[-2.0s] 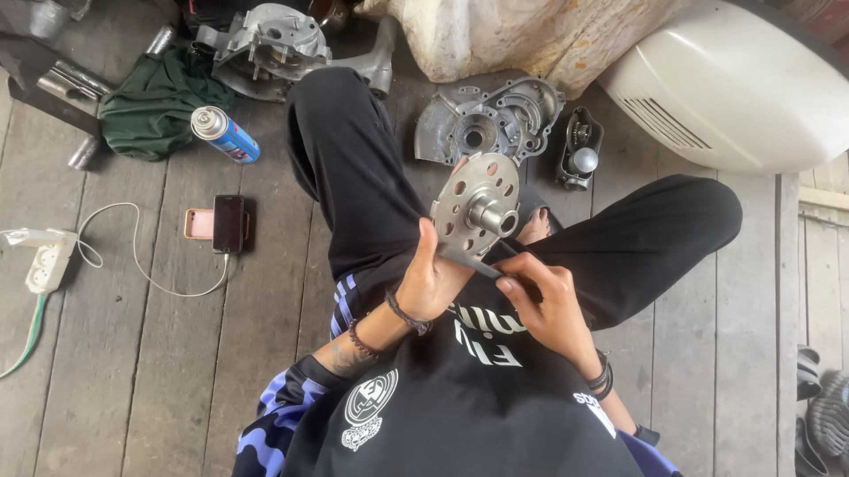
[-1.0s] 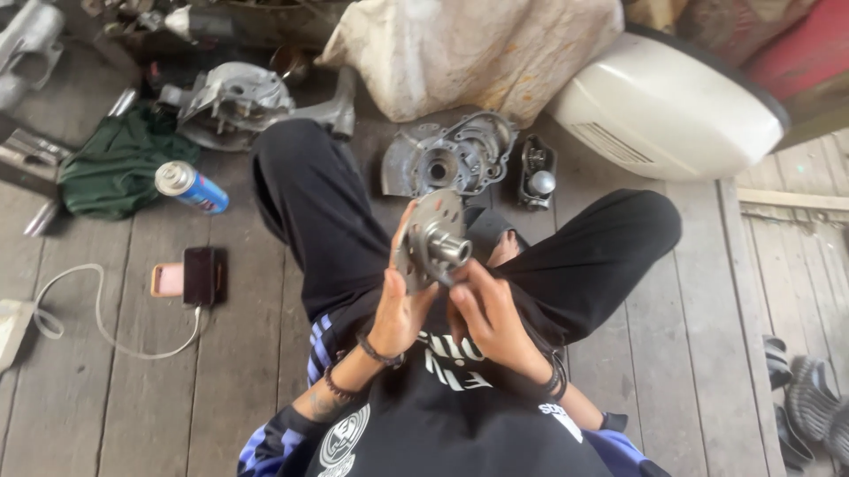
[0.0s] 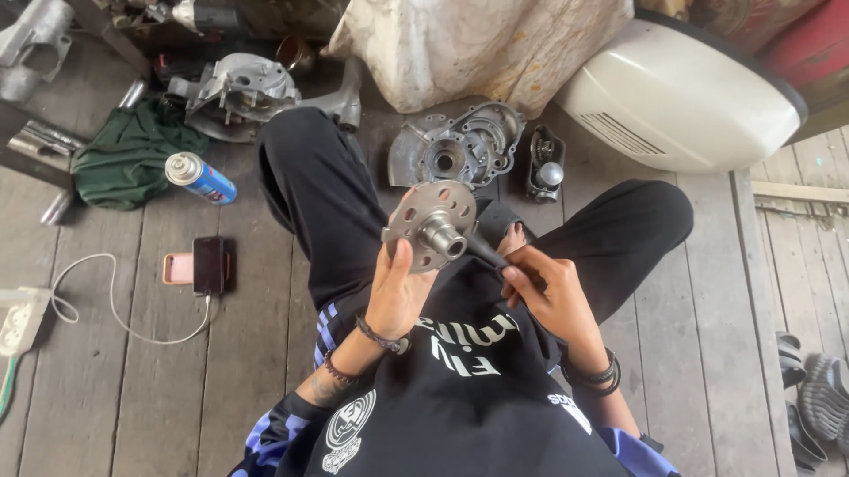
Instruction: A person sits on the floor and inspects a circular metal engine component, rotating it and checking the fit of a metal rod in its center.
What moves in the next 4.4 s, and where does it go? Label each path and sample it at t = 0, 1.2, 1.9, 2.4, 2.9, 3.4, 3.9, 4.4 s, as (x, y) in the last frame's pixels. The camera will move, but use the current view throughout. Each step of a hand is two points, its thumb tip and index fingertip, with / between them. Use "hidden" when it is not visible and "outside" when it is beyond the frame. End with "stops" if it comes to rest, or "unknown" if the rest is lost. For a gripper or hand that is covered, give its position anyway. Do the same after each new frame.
perforated metal disc with central hub: (434, 228) (457, 254) (462, 258) (457, 251) (464, 257) (467, 263) stops
dark gray folded sandpaper strip: (488, 254) (495, 263) (502, 253) (508, 243) (501, 248) (495, 268) (494, 272) (506, 258)
left hand: (403, 234)/(416, 191) (429, 261)/(465, 221) (434, 264)/(470, 223) (438, 246)/(473, 246) (455, 256)/(484, 227) (461, 260)/(489, 232) (460, 259)/(491, 238) (456, 253)/(488, 230)
right hand: (507, 270)/(502, 277) (514, 275)/(504, 281) (521, 271)/(511, 271) (525, 261)/(513, 267) (521, 264)/(513, 286) (504, 279)/(509, 299) (507, 283)/(511, 303) (523, 270)/(518, 297)

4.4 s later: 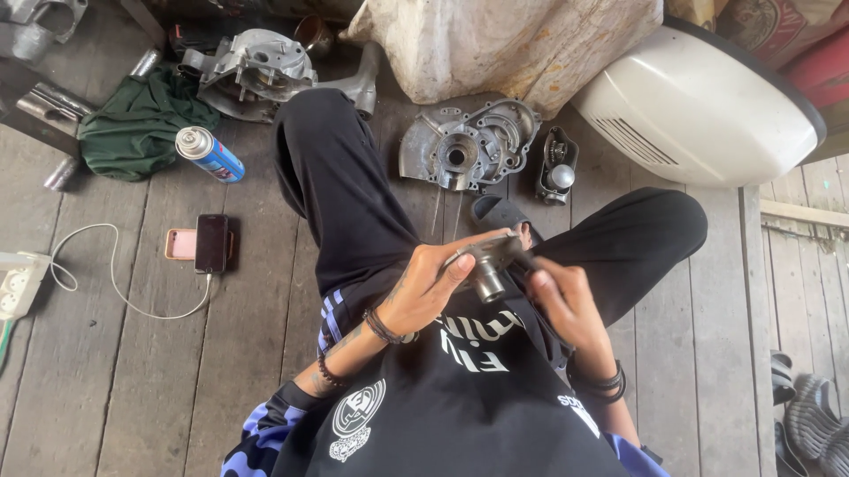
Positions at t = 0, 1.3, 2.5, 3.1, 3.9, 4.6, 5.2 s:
perforated metal disc with central hub: (479, 260) (473, 250) (457, 234) (463, 232) (455, 224) (442, 229) (430, 241)
dark gray folded sandpaper strip: (519, 257) (503, 269) (527, 249) (460, 284) (467, 271) (445, 274) (443, 272)
left hand: (474, 248)/(507, 227) (445, 250)/(487, 217) (418, 212)/(459, 207) (412, 213)/(473, 203) (407, 218)/(443, 167) (393, 225)/(422, 174) (387, 248)/(422, 177)
right hand: (535, 270)/(527, 297) (506, 280)/(498, 309) (533, 268)/(515, 272) (477, 290)/(478, 285) (470, 276)/(472, 271) (460, 282)/(462, 280) (459, 277)/(456, 275)

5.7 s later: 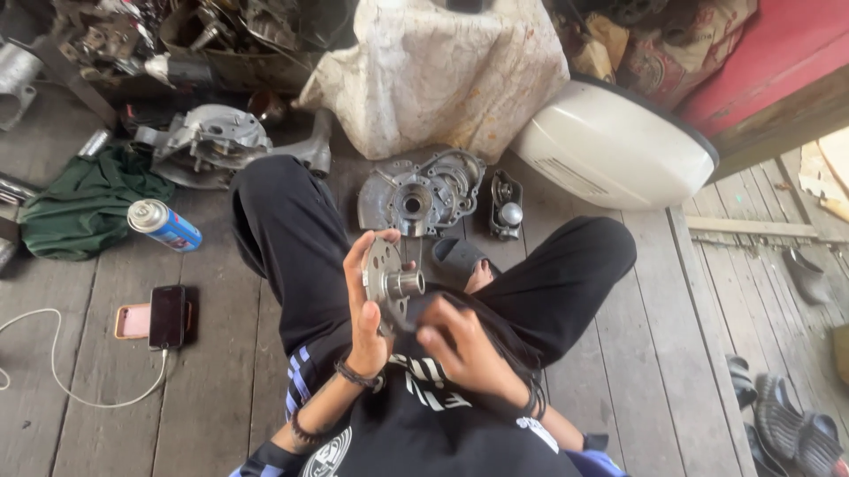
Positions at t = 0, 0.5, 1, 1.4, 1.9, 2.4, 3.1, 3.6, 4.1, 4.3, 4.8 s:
perforated metal disc with central hub: (385, 282) (386, 285) (375, 284) (382, 282) (385, 279) (398, 286) (399, 292) (406, 291) (421, 301) stops
dark gray folded sandpaper strip: (405, 325) (408, 334) (398, 336) (404, 319) (437, 285) (430, 278) (447, 269) (455, 265) (450, 274) stops
left hand: (368, 311)/(368, 236) (377, 316)/(377, 241) (349, 304)/(367, 236) (352, 299)/(375, 232) (323, 264)/(389, 215) (330, 261)/(411, 226) (345, 259)/(429, 253) (352, 260)/(436, 252) (394, 269)/(451, 267) (397, 271)/(456, 271) (396, 274)/(456, 272)
right hand: (418, 327)/(417, 328) (418, 348)/(423, 353) (410, 348)/(418, 352) (416, 332)/(419, 332) (450, 293)/(453, 284) (442, 299)/(448, 297) (458, 285)/(462, 287) (462, 274)/(465, 273) (466, 276)/(472, 272) (462, 284)/(469, 280) (462, 284)/(473, 291)

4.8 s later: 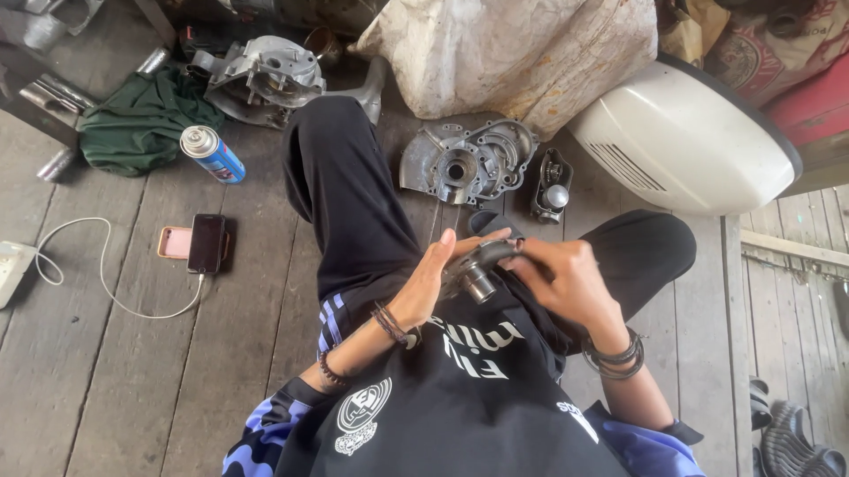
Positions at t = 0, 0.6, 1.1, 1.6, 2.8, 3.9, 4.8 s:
dark gray folded sandpaper strip: (499, 250) (496, 250) (515, 235) (500, 260) (512, 249) (502, 251) (510, 243)
left hand: (453, 239)/(512, 247) (443, 229)/(500, 236) (441, 230)/(484, 212) (454, 216)/(509, 235) (472, 238)/(513, 231) (478, 243)/(514, 235) (465, 231)/(507, 226)
right hand: (510, 260)/(521, 269) (505, 258)/(512, 262) (544, 246)/(527, 234) (527, 266)/(519, 263) (540, 256)/(537, 250) (514, 261)/(522, 250) (524, 239)/(535, 235)

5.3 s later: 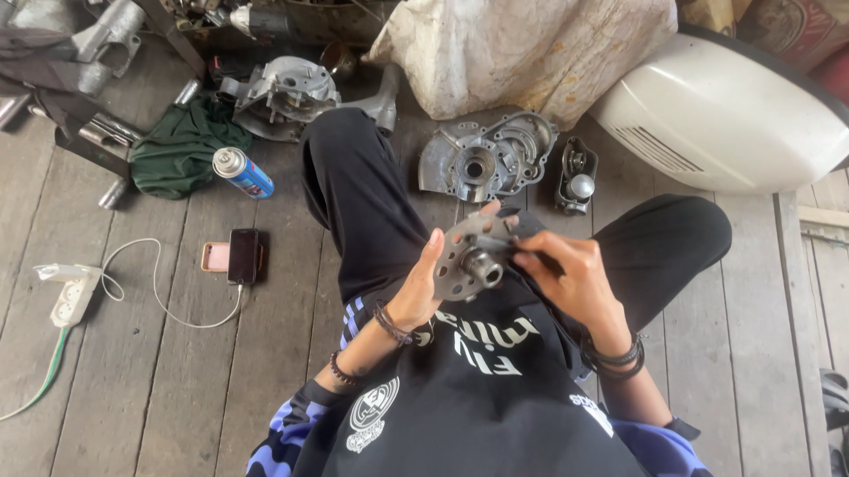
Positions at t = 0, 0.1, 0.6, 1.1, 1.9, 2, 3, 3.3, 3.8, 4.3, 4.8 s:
dark gray folded sandpaper strip: (501, 245) (507, 242) (507, 235) (526, 244) (512, 240) (512, 240) (507, 240) (500, 303) (501, 297) (520, 263) (520, 265)
left hand: (438, 229)/(498, 206) (440, 235)/(504, 219) (459, 236)/(510, 228) (459, 243)/(502, 207) (449, 241)/(495, 202) (445, 240)/(492, 202) (435, 245)/(482, 197) (434, 255)/(479, 198) (429, 260)/(475, 195) (449, 231)/(493, 196) (442, 222)/(494, 195)
right hand: (516, 254)/(519, 255) (519, 250)/(523, 247) (524, 243)/(528, 240) (525, 258)/(527, 252) (508, 269)/(511, 265) (516, 258)/(517, 260) (506, 267)/(510, 266) (490, 280)/(496, 277) (489, 280)/(493, 277) (501, 272)/(505, 263) (504, 272)/(510, 265)

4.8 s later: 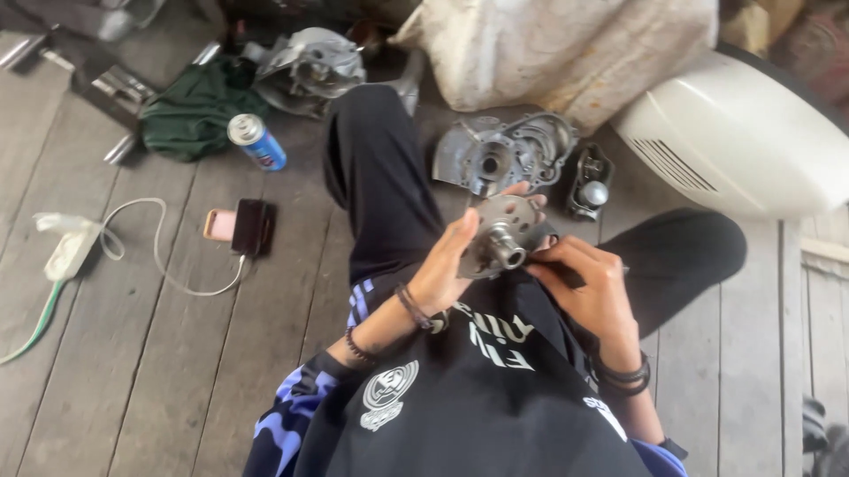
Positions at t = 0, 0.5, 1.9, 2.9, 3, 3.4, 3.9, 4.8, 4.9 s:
perforated metal disc with central hub: (497, 236) (511, 243) (507, 241) (500, 238) (498, 238) (500, 239) (493, 234) (480, 226) (481, 229)
dark gray folded sandpaper strip: (541, 262) (549, 255) (538, 255) (510, 275) (533, 263) (512, 270) (497, 275) (491, 260) (479, 273)
left hand: (475, 210)/(528, 188) (493, 211)/(532, 199) (484, 209)/(526, 196) (474, 208)/(526, 190) (470, 208)/(524, 189) (473, 210)/(526, 193) (464, 206)/(517, 183) (446, 203)/(500, 168) (449, 206)/(498, 170)
right hand: (525, 268)/(531, 262) (529, 272)/(539, 267) (522, 279)/(529, 274) (520, 278)/(523, 274) (533, 266)/(534, 261) (524, 277)/(527, 271) (516, 277)/(518, 268) (497, 270)/(499, 265) (487, 286)/(486, 282)

